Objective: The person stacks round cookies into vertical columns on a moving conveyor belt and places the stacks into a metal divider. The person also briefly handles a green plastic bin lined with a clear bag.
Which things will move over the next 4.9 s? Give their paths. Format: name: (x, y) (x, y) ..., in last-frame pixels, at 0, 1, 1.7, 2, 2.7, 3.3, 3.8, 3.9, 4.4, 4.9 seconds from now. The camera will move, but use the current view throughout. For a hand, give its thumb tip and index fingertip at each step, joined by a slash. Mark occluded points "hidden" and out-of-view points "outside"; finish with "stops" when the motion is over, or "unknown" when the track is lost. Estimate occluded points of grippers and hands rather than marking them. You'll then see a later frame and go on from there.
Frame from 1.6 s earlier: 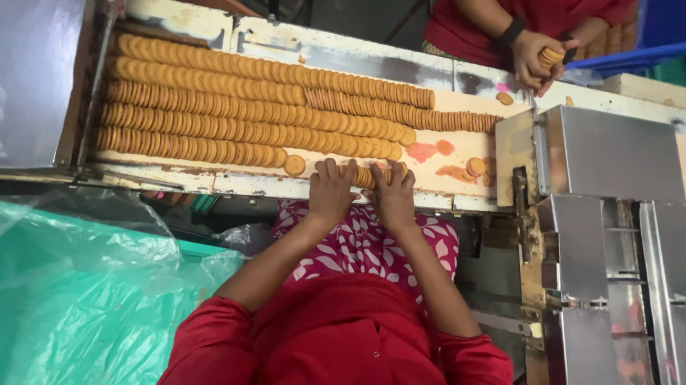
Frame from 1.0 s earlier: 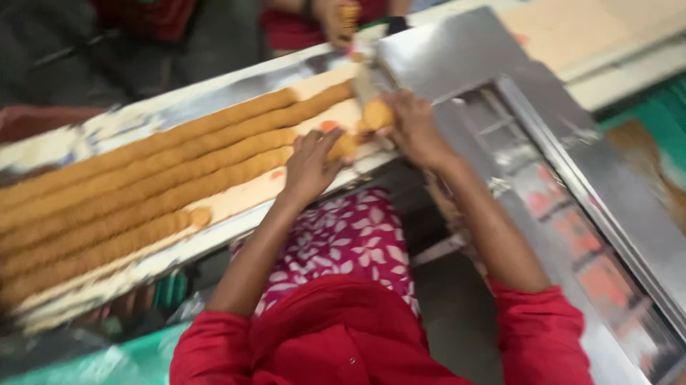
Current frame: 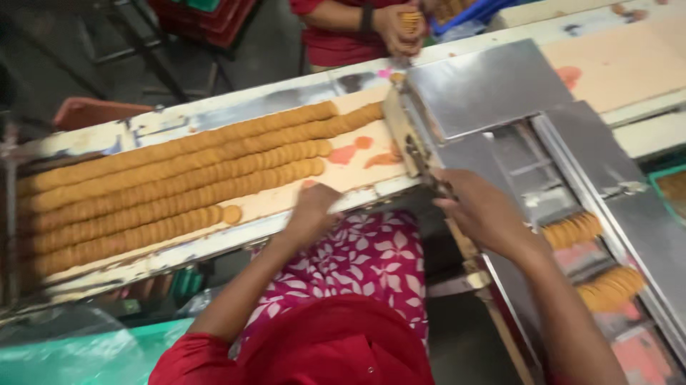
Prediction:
stack of round cookies: hidden (253, 168) (363, 132) (532, 139) (550, 189) (601, 237) hidden hidden hidden hidden
stack of round cookies: hidden (261, 150) (394, 95) (630, 151) (648, 292) (648, 292) hidden hidden hidden hidden
stack of round cookies: hidden hidden hidden hidden hidden hidden (275, 148) (283, 148) (299, 149) (325, 128)
stack of round cookies: hidden hidden hidden hidden hidden hidden (323, 139) (316, 138) (328, 142) (381, 135)
left hand: (340, 215)/(344, 197) (282, 186)/(265, 160) (374, 157)/(365, 125) (535, 163)/(527, 132) (549, 190)/(540, 169) (352, 178)/(357, 166) (265, 161)/(266, 144) (277, 160)/(277, 145) (315, 159)/(309, 135) (337, 137)/(327, 114)
right hand: (443, 205)/(442, 174) (297, 181)/(292, 154) (390, 139)/(397, 101) (550, 185)/(568, 150) (570, 233)/(579, 200) (546, 239)/(553, 234) (338, 147)/(339, 121) (333, 151)/(328, 125) (320, 161)/(318, 136) (371, 148)/(378, 120)

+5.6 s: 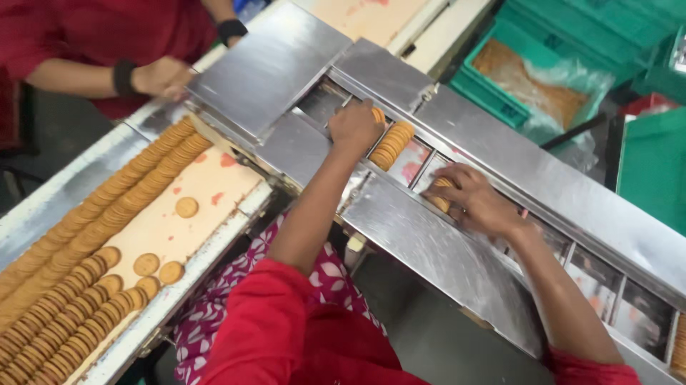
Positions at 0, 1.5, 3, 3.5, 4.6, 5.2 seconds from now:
stack of round cookies: hidden (136, 299) (168, 273) (174, 270) (364, 114) (402, 148)
stack of round cookies: hidden hidden (197, 245) (200, 248) (377, 160) (447, 182)
left hand: (386, 123)/(368, 104) (195, 265)/(170, 242) (204, 271)/(172, 252) (203, 268)/(181, 250) (376, 118)/(351, 99) (240, 281)/(234, 262)
right hand: (456, 214)/(431, 192) (203, 251)/(189, 241) (211, 257)/(190, 237) (209, 259)/(193, 237) (394, 167)/(374, 144) (434, 128)/(425, 105)

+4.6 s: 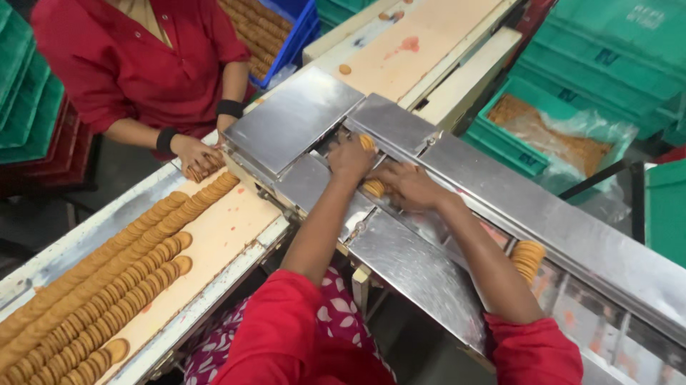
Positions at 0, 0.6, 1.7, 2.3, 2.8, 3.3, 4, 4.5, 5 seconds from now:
stack of round cookies: (364, 144) (398, 175) hidden hidden hidden hidden hidden hidden hidden
stack of round cookies: (375, 186) (440, 207) hidden hidden hidden hidden hidden hidden hidden
stack of round cookies: hidden hidden (162, 273) (176, 266) (333, 158) (425, 175) hidden hidden hidden
stack of round cookies: hidden hidden (211, 240) (215, 222) (420, 182) (469, 207) hidden hidden hidden
stack of round cookies: hidden hidden hidden hidden hidden hidden (153, 253) (177, 246) (184, 243)
stack of round cookies: hidden hidden hidden hidden hidden hidden (209, 210) (210, 225) (212, 228)
left hand: (376, 148)/(354, 131) (241, 301)/(237, 281) (199, 267)/(168, 254) (209, 262)/(192, 243) (349, 171)/(334, 146) (375, 160)/(358, 137) (152, 271)/(137, 258) (183, 248)/(166, 229) (209, 244)/(191, 222)
right hand: (392, 193)/(373, 172) (427, 157)/(417, 136) (219, 254)/(200, 233) (222, 233)/(205, 207) (424, 191)/(409, 164) (483, 215)/(452, 175) (239, 216)/(230, 186) (223, 224)/(201, 208) (216, 244)/(200, 217)

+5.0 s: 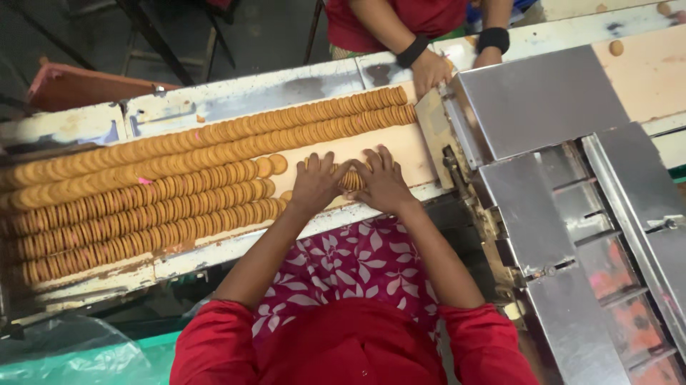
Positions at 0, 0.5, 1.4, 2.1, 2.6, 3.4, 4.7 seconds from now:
stack of round cookies: (325, 176) (400, 140) (616, 224) hidden hidden hidden hidden
stack of round cookies: (359, 179) (463, 112) (647, 285) hidden hidden hidden hidden
stack of round cookies: hidden hidden hidden (258, 200) (258, 200) (258, 200) (310, 191)
left hand: (345, 191)/(344, 161) (414, 160)/(409, 123) (614, 249)/(608, 202) (351, 260)/(354, 239) (322, 206)/(331, 172) (308, 203)/(312, 179) (301, 217)/(289, 190)
right hand: (353, 195)/(353, 161) (453, 137)/(476, 95) (673, 292)/(663, 251) (373, 206)/(375, 192) (346, 195)/(357, 188) (351, 165)/(355, 152) (317, 211)/(314, 183)

